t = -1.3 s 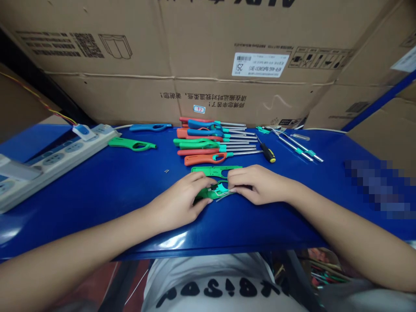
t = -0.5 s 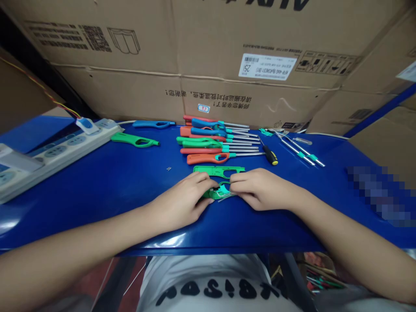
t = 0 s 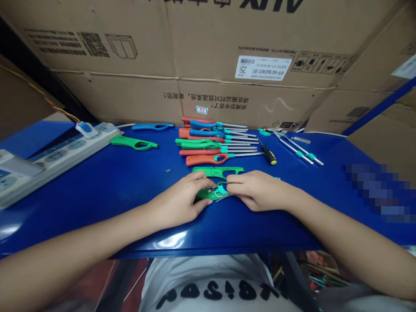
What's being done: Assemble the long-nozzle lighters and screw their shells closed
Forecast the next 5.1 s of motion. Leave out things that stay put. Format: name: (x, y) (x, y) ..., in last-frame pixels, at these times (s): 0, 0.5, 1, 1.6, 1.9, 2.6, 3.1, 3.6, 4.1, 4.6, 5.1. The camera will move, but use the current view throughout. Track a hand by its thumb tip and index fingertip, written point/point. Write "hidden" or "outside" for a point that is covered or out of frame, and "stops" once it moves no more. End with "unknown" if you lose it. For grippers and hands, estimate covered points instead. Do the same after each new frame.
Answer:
small clear fuel tank: (302, 140) (302, 140) (302, 140) (302, 140) (302, 140) (306, 132) (305, 124) (217, 180) (207, 175) (205, 173) (208, 179)
left hand: (210, 199)/(217, 191) (210, 199)/(217, 190) (209, 199)/(217, 192) (210, 199)/(222, 188) (206, 199)/(222, 189) (211, 197)/(219, 191) (215, 191)/(223, 180) (218, 182)/(221, 179) (217, 175)/(214, 176) (209, 167)/(208, 181) (211, 171)/(209, 188)
right hand: (235, 193)/(236, 199) (236, 193)/(237, 200) (235, 192)/(240, 200) (236, 194)/(238, 202) (231, 194)/(233, 198) (299, 134)/(296, 131) (295, 127)/(296, 127) (217, 185)/(217, 185) (223, 198)/(221, 198) (221, 188)/(218, 188) (223, 190)/(219, 192)

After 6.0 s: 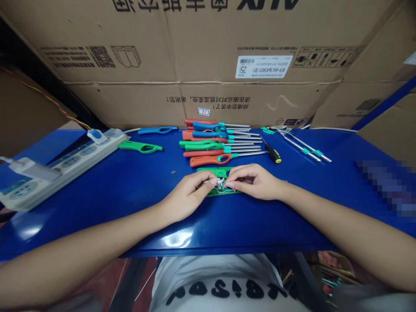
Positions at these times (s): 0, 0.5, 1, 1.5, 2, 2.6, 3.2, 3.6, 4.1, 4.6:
small clear fuel tank: (215, 183) (215, 184) (215, 185) (213, 185) (214, 185) (212, 182) (213, 182) (211, 186) (208, 185) (207, 191)
left hand: (219, 180)/(217, 191) (219, 181)/(218, 192) (220, 183)/(220, 192) (220, 184)/(220, 194) (221, 182)/(222, 190) (222, 180)/(224, 187) (223, 180)/(225, 185) (224, 183)/(224, 191) (219, 187)/(214, 186) (217, 196)/(214, 189)
right hand: (228, 187)/(226, 190) (228, 186)/(226, 190) (228, 186)/(226, 192) (227, 186)/(225, 192) (226, 184)/(226, 189) (222, 184)/(229, 185) (222, 183)/(229, 183) (220, 186)/(229, 186) (233, 159)/(233, 165) (233, 160)/(234, 164)

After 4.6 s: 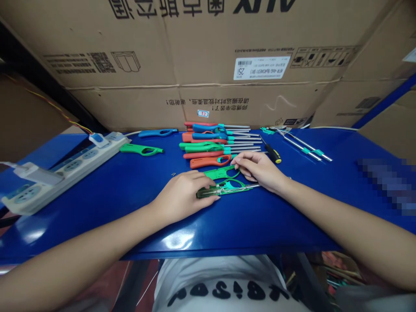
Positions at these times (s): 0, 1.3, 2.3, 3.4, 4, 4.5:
green lighter shell cover: (221, 172) (221, 172) (224, 171) (224, 186) (222, 185) (222, 181)
left hand: (217, 197)/(215, 190) (217, 199)/(218, 191) (214, 187)/(224, 172) (217, 196)/(220, 186) (215, 194)/(217, 184) (218, 190)/(211, 189)
right hand: (233, 161)/(234, 165) (244, 188)/(239, 188) (238, 172)/(238, 172) (236, 193)/(226, 181) (237, 188)/(228, 180) (236, 185)/(233, 182)

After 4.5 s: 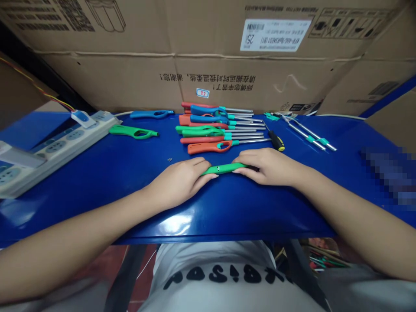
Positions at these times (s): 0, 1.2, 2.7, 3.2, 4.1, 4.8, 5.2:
green lighter body with long metal nozzle: (225, 170) (222, 170) (224, 164) (225, 169) (236, 180) (238, 182) (240, 180)
green lighter shell cover: (222, 167) (218, 169) (218, 163) (220, 168) (230, 178) (232, 180) (234, 178)
black and yellow screwdriver: (276, 141) (276, 141) (276, 141) (276, 141) hidden (284, 135) (293, 121)
left hand: (217, 177)/(209, 176) (218, 176)/(217, 173) (216, 171)/(216, 170) (217, 179)/(215, 175) (217, 185)/(222, 173) stops
right hand: (236, 171)/(232, 169) (238, 171)/(228, 169) (248, 159)/(240, 157) (245, 164)/(241, 164) (254, 142)/(252, 139) (282, 143)/(286, 137) (289, 127)/(293, 129)

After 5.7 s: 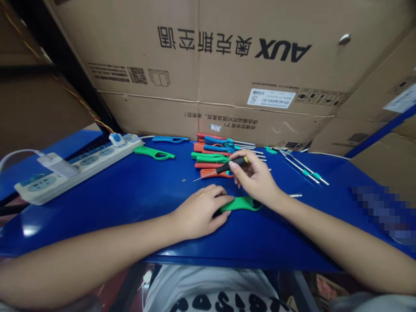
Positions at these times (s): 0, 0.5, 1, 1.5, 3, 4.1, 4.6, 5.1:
green lighter shell cover: (240, 203) (235, 207) (241, 203) (245, 202) (246, 202) (247, 201) (241, 201) (229, 204)
black and yellow screwdriver: (237, 163) (211, 170) (264, 154) (272, 155) (271, 164) (271, 183) (280, 165) (265, 184)
tiny metal screw: (183, 180) (182, 181) (212, 176) (222, 184) (227, 200) hidden (232, 200) hidden
left hand: (230, 213)/(237, 203) (229, 217)/(237, 207) (231, 203)/(234, 192) (229, 188)/(228, 182) (231, 204)/(230, 206) (231, 210)/(231, 213) (231, 211)/(233, 201) (230, 215)/(233, 201)
right hand: (231, 164)/(232, 160) (218, 171)/(216, 165) (266, 148)/(265, 152) (273, 145)/(270, 149) (264, 156)/(262, 158) (232, 202)/(237, 166) (246, 177)/(265, 145) (235, 194)/(232, 169)

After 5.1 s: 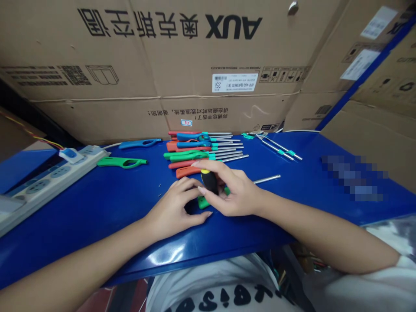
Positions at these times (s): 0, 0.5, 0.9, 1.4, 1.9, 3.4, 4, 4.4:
green lighter shell cover: (205, 201) (212, 198) (216, 195) (213, 193) (213, 195) (215, 195) (218, 193) (219, 193)
black and yellow screwdriver: (209, 180) (214, 168) (220, 164) (216, 169) (215, 174) (219, 171) (232, 158) (236, 158)
left hand: (209, 212)/(211, 197) (209, 216)/(212, 200) (206, 206)/(210, 198) (205, 204)/(209, 192) (206, 204)/(211, 191) (210, 213)/(213, 200) (209, 204)/(209, 199) (208, 200)/(210, 199)
right hand: (205, 192)/(193, 167) (207, 183)/(202, 155) (211, 178)/(208, 150) (209, 181)/(205, 155) (208, 185)/(202, 161) (207, 187)/(208, 156) (214, 173)/(225, 141) (217, 170)/(230, 139)

